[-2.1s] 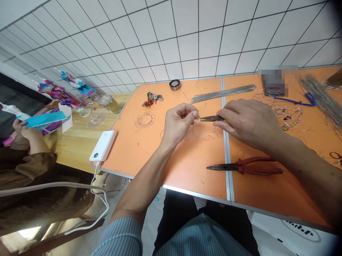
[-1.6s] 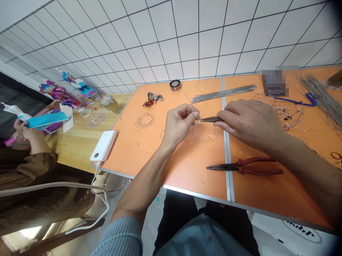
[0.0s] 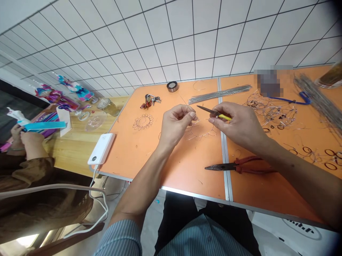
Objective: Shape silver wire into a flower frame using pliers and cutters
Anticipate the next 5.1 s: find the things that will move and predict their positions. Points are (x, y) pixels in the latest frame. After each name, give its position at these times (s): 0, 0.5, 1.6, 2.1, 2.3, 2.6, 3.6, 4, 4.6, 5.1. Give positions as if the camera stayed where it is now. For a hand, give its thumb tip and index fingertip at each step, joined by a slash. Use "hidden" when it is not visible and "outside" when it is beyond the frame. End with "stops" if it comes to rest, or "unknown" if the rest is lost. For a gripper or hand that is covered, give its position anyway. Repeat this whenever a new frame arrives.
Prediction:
yellow-handled pliers: (216, 113) (215, 115) (216, 119) (216, 120) (216, 120) (216, 120) (216, 122) (214, 135) (202, 146) (206, 145)
silver wire flower frame: (201, 128) (203, 131) (200, 128) (201, 126) (201, 126) (201, 126) (201, 124) (197, 121) (200, 123) (206, 124)
left hand: (200, 112)/(195, 115) (201, 112)/(194, 115) (200, 110)/(193, 115) (201, 112)/(196, 117) (200, 113)/(195, 117) (201, 112)/(195, 117) (204, 113)/(198, 119) (194, 105)/(186, 108) (192, 107)/(185, 107) (212, 121)/(202, 121)
right hand: (210, 117)/(210, 120) (208, 115)/(208, 121) (227, 114)/(224, 123) (237, 114)/(226, 125) (238, 113)/(226, 125) (237, 113)/(226, 124) (236, 120)/(228, 128) (212, 136)/(219, 135) (208, 150)/(210, 153) (207, 106)/(203, 108)

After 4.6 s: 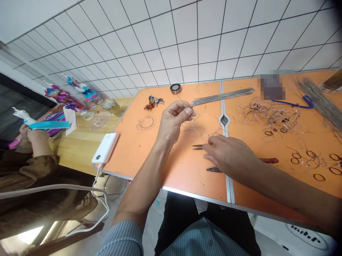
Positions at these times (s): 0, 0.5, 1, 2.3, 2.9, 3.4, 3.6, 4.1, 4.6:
left hand: (196, 109)/(189, 109) (215, 123)/(205, 123) (219, 123)/(209, 125) (203, 113)/(203, 115) (205, 116)/(206, 120) (209, 116)/(203, 120) (212, 115)/(200, 122) (203, 111)/(195, 118) (198, 107)/(189, 113)
right hand: (211, 152)/(213, 155) (210, 108)/(206, 111) (204, 114)/(207, 117) (220, 111)/(226, 112) (209, 112)/(210, 112) (201, 112)/(203, 114) (199, 111)/(201, 115) (229, 118)/(228, 119) (215, 151)/(216, 146)

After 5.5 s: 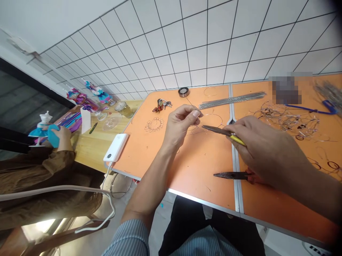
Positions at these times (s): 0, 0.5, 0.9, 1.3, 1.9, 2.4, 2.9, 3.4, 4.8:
yellow-handled pliers: (229, 134) (225, 124) (225, 122) (226, 123) (228, 124) (226, 126) (222, 125) (227, 118) (234, 116)
silver wire flower frame: (207, 123) (204, 126) (204, 125) (205, 125) (205, 126) (204, 127) (201, 127) (202, 125) (204, 130)
left hand: (203, 110)/(197, 115) (204, 110)/(199, 115) (204, 111)/(199, 116) (207, 113)/(201, 119) (206, 116)/(202, 121) (209, 115)/(201, 117) (204, 110)/(196, 115) (203, 110)/(196, 113) (199, 114)/(193, 115)
right hand: (238, 138)/(227, 136) (223, 132)/(230, 118) (224, 126)/(227, 115) (222, 127)/(228, 123) (224, 128)/(235, 128) (231, 124)/(238, 134) (225, 125)/(232, 133) (220, 122)/(221, 118) (223, 119)/(230, 120)

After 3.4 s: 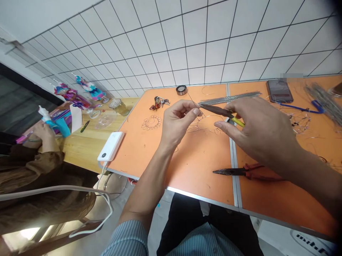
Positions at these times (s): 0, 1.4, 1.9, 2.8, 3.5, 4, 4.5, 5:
yellow-handled pliers: (229, 114) (235, 113) (226, 119) (223, 120) (220, 145) (217, 148) stops
silver wire flower frame: (203, 122) (206, 126) (204, 123) (201, 125) (195, 123) (200, 132) (202, 135) (201, 136)
left hand: (205, 107)/(197, 109) (201, 110)/(194, 112) (204, 112)/(197, 113) (205, 116)/(198, 116) (196, 104)/(187, 108) (205, 123)/(202, 120) (208, 127)/(208, 121) (209, 123)/(208, 125)
right hand: (221, 119)/(221, 115) (224, 116)/(230, 117) (221, 121)/(233, 132) (223, 124)/(239, 134) (219, 146)/(224, 146) (220, 112)/(198, 116) (223, 106)/(211, 114) (228, 104)/(219, 117)

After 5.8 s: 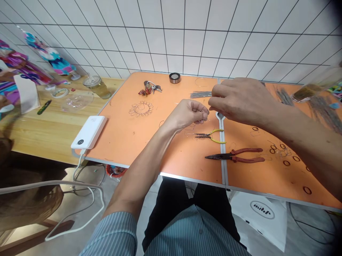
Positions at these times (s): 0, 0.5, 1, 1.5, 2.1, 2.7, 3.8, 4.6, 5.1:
silver wire flower frame: (197, 123) (198, 122) (199, 122) (203, 121) (203, 119) (203, 119) (204, 120) stops
left hand: (207, 117)/(208, 116) (207, 113)/(207, 113) (204, 109)/(204, 110) (204, 109)/(205, 108) (206, 105)/(204, 105) (209, 107)/(205, 108) (212, 106)/(204, 107) (213, 101)/(207, 107) (211, 115)/(208, 109)
right hand: (218, 101)/(213, 110) (214, 103)/(216, 110) (212, 104)/(211, 110) (213, 107)/(212, 111) (208, 105)/(211, 106) (205, 107)/(210, 110) (209, 106)/(211, 107) (208, 110)/(213, 111) (208, 114)/(214, 114)

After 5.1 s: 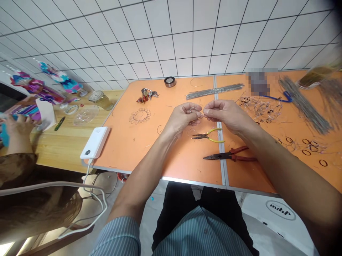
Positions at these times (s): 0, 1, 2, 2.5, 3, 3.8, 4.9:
yellow-handled pliers: (207, 136) (207, 135) (217, 121) (215, 122) (214, 123) (214, 124) (214, 126)
silver wire flower frame: (199, 121) (191, 120) (195, 122) (194, 125) (194, 127) stops
left hand: (203, 115)/(200, 110) (194, 96)/(188, 104) (198, 103)/(193, 107) (201, 106)/(196, 110) (203, 107)/(197, 113) (205, 108)/(198, 114) (209, 111)/(200, 114)
right hand: (200, 114)/(205, 114) (212, 137)/(209, 130) (216, 122)/(215, 125) (212, 123)/(219, 126) (212, 124)/(220, 129) (211, 126)/(220, 130) (213, 127)/(221, 134)

